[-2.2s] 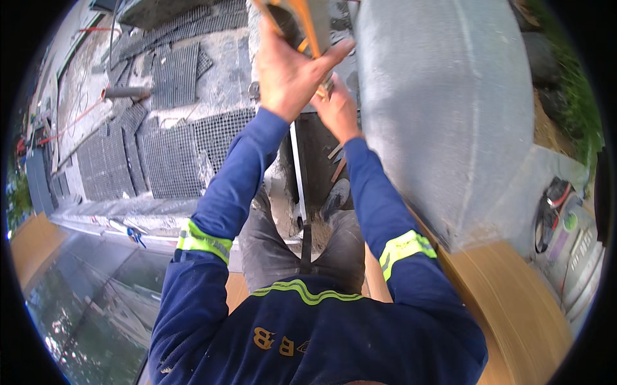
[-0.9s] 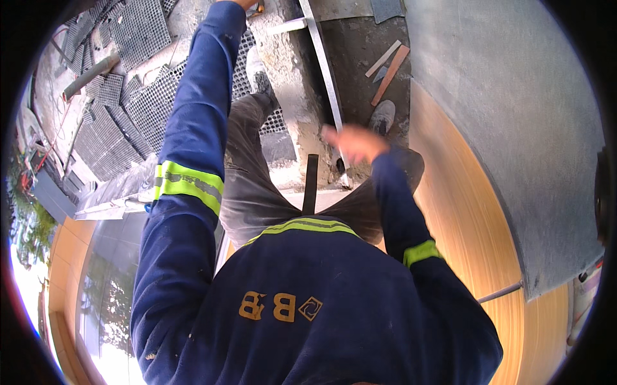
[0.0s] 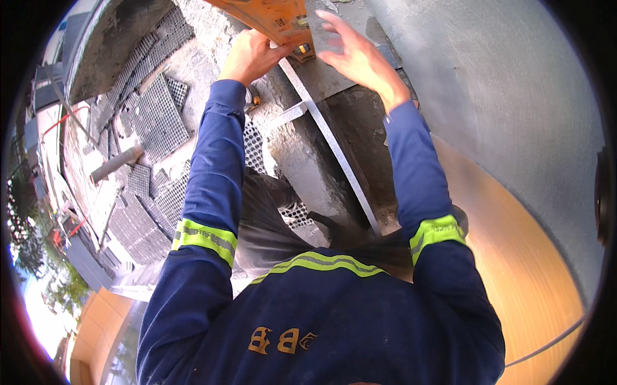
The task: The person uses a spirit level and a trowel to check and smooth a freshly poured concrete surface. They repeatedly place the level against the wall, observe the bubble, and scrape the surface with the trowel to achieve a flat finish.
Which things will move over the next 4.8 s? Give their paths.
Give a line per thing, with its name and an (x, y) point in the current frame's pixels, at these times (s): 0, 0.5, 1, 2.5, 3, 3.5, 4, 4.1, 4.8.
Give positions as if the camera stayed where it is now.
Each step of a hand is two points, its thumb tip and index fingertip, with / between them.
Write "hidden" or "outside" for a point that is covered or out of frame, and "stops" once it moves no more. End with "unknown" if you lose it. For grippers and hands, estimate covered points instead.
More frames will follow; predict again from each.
orange spirit level: (273, 16) outside outside hidden hidden hidden outside outside outside
left hand: (293, 45)/(292, 32) (282, 42)/(278, 28) (283, 43)/(282, 26) unknown
right hand: (323, 51)/(323, 18) (295, 31)/(290, 16) (296, 32)/(289, 18) unknown

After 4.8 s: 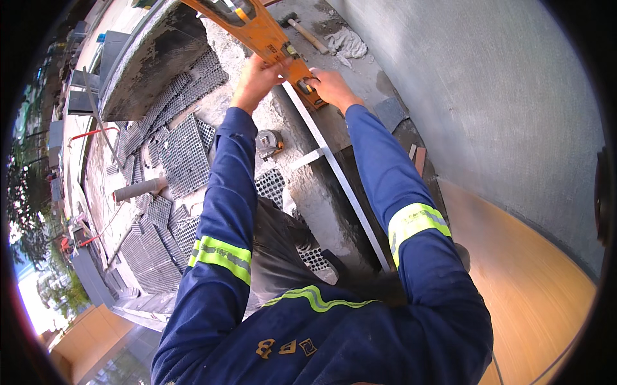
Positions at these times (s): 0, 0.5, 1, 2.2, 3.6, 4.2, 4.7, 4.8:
orange spirit level: (255, 29) (243, 28) outside outside (255, 33) (259, 24) outside (260, 2)
left hand: (288, 61)/(285, 57) (288, 81)/(284, 67) (292, 82)/(288, 62) (293, 84)/(289, 64) (285, 85)/(280, 74) (290, 83)/(285, 71) (295, 78)/(289, 65) (285, 82)/(278, 71)
right hand: (305, 80)/(307, 76) (304, 80)/(302, 76) (307, 80)/(307, 77) (317, 85)/(306, 70) (339, 72)/(341, 84) (325, 135)/(310, 114) (316, 164)/(310, 150) (316, 165)/(310, 151)

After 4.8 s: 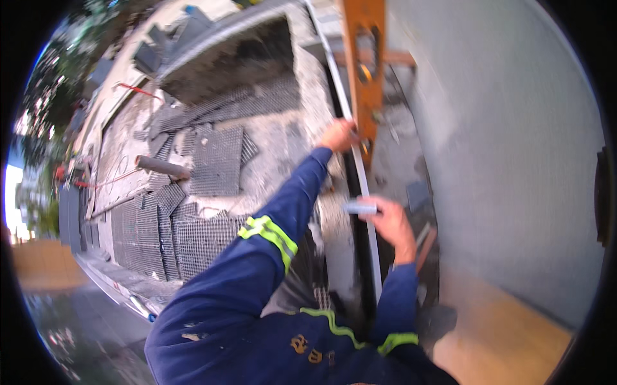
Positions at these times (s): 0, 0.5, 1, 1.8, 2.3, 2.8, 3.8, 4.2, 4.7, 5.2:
orange spirit level: (366, 63) (362, 91) (361, 85) (357, 82) (358, 83) (357, 46) (358, 40) (355, 40) stops
grey triangular tile offcut: (362, 209) (415, 196) (428, 219) stops
right hand: (364, 215)/(363, 202) (422, 203)/(419, 204) (410, 164)/(407, 176) (392, 162)/(392, 176) (396, 167)/(395, 180) (422, 161)/(419, 173) (395, 164)/(393, 177) (393, 163)/(392, 176) (394, 164)/(393, 176) (414, 162)/(411, 174)

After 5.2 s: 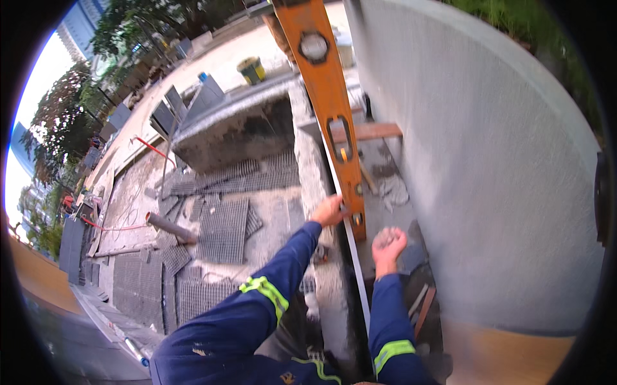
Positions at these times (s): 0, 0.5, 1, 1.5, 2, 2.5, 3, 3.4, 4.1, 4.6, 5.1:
orange spirit level: (337, 125) (342, 165) (345, 168) (342, 165) (344, 166) (336, 124) (337, 122) (338, 123) (343, 155) (402, 212) (398, 210)
left hand: (349, 211)/(350, 197) (348, 213)/(348, 203) (350, 212)/(349, 202) (348, 213)/(346, 203) (350, 213)/(351, 204) (348, 214)/(349, 202) (350, 213)/(351, 201) (350, 214)/(352, 201) (353, 212)/(352, 202) (387, 213)/(388, 200) (354, 216)/(357, 200)
right hand: (398, 227)/(396, 239) (378, 235)/(378, 248) (422, 236)/(418, 248) (407, 235)/(404, 247) (383, 242)/(383, 254) (381, 243)/(380, 254) (382, 243)/(381, 254) (382, 242)/(381, 253) (390, 254)/(385, 258) (400, 198)/(408, 186) (409, 166)/(418, 164)

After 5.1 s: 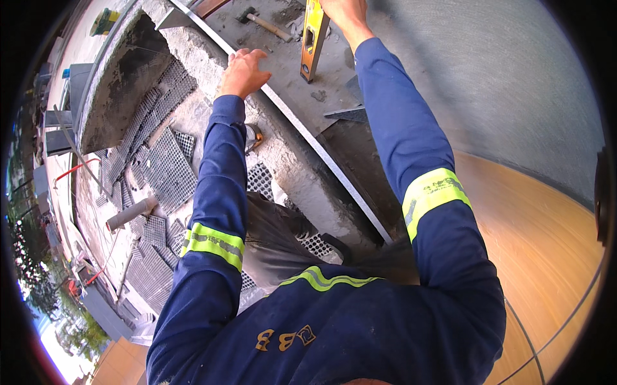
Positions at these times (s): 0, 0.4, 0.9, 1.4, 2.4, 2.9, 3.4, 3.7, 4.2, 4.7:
orange spirit level: (314, 31) (301, 44) (309, 50) stops
grey triangular tile offcut: (349, 115) (349, 115) (349, 115) (349, 115) (273, 137) (266, 109) (268, 115) (273, 117) (275, 123) (320, 179)
left hand: (267, 72)/(262, 53) (272, 86)/(258, 64) (263, 87)/(253, 64) (247, 136)/(223, 121) (281, 132)/(290, 106) (274, 121)/(267, 111) (267, 129)/(263, 118) (267, 128)/(279, 103) (275, 134)/(282, 113) (317, 195)/(330, 173)
right hand: outside outside (357, 55)/(360, 55) (358, 115)/(371, 110) (288, 117)/(298, 127) (366, 116)/(364, 121) (337, 124)/(335, 129) (319, 127)/(321, 131) (309, 121)/(306, 122) (328, 142)/(322, 140)

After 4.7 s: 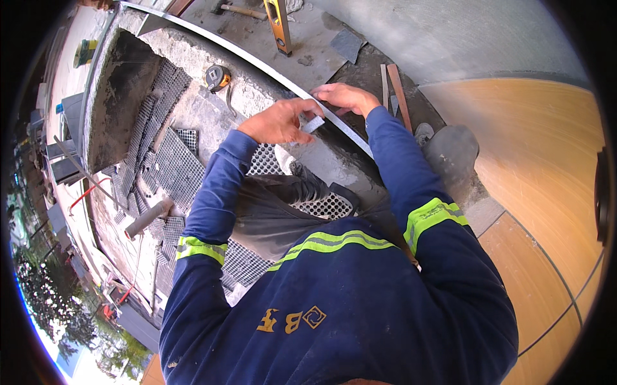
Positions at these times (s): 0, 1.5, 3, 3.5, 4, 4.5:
pale thin wooden stick: (385, 87) (385, 87) (330, 82) (317, 92) stops
reddish-brown wooden slat: (400, 97) (400, 97) (400, 97) (399, 84) (399, 70) (400, 70)
left hand: (312, 140)/(321, 117) (320, 109)/(314, 95) (339, 92)/(323, 88) (332, 89)/(314, 91) stops
right hand: (318, 95)/(313, 96) (318, 96)/(313, 97) (347, 75)/(341, 75) (391, 92)/(403, 89) (351, 60)/(355, 63) (394, 87)/(406, 88)

